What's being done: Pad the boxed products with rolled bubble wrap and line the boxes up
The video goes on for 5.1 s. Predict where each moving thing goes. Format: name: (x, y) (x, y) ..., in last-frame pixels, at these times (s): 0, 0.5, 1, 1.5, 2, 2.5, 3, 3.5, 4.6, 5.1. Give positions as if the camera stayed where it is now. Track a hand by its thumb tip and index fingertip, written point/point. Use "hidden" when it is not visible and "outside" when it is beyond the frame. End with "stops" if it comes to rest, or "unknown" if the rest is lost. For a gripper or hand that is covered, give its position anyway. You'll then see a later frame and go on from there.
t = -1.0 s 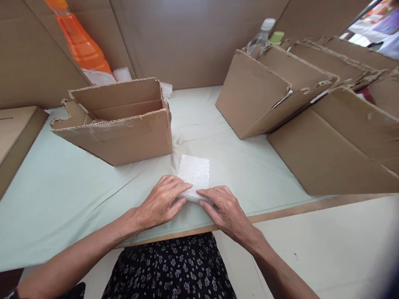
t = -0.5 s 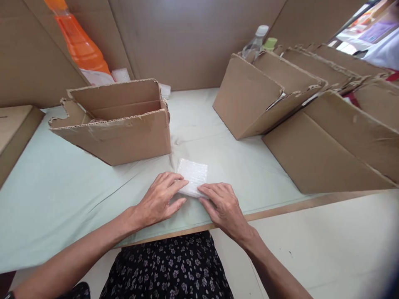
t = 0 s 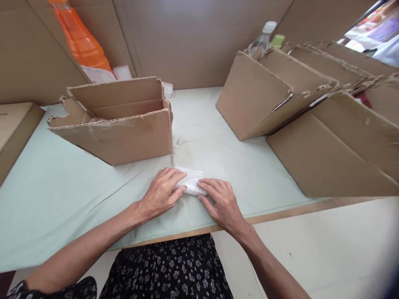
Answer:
white bubble wrap piece: (191, 182) (191, 185) (193, 190) (194, 198) (194, 195) (203, 191) (226, 114) (141, 111) (366, 163) (366, 163)
open cardboard box with red packets: (118, 124) (118, 124) (118, 124) (118, 124) (118, 124) (120, 121) (110, 123) (108, 125) (92, 121) (127, 122)
left hand: (183, 185)/(188, 176) (179, 185)/(186, 178) (175, 196)/(189, 180) (174, 204)/(187, 189) (166, 192)/(177, 183) (120, 126)/(123, 110) (111, 151)/(125, 147) (110, 153)/(125, 149) (86, 153)/(33, 131) (97, 133)/(91, 129)
right hand: (201, 193)/(196, 185) (199, 190)/(196, 185) (199, 195)/(195, 182) (187, 198)/(181, 182) (190, 194)/(187, 182) (200, 189)/(197, 180) (187, 104)/(191, 78) (127, 100)/(122, 99) (161, 109)/(155, 100) (159, 123)/(163, 111)

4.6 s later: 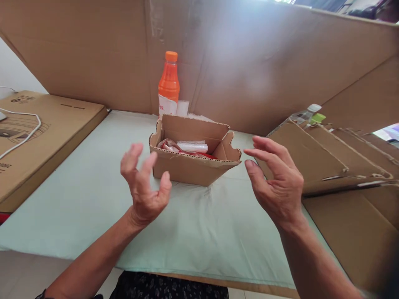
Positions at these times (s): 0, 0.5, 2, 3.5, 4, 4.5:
open cardboard box with red packets: (192, 155) (192, 153) (190, 179) outside (382, 263) outside
left hand: (167, 173)/(159, 154) (168, 154)/(159, 148) (151, 185)/(155, 167) (326, 212)/(309, 204) (303, 251)/(297, 227) (288, 284)/(292, 269)
right hand: (244, 161)/(238, 151) (222, 164)/(223, 152) (222, 215)/(229, 189) outside outside outside

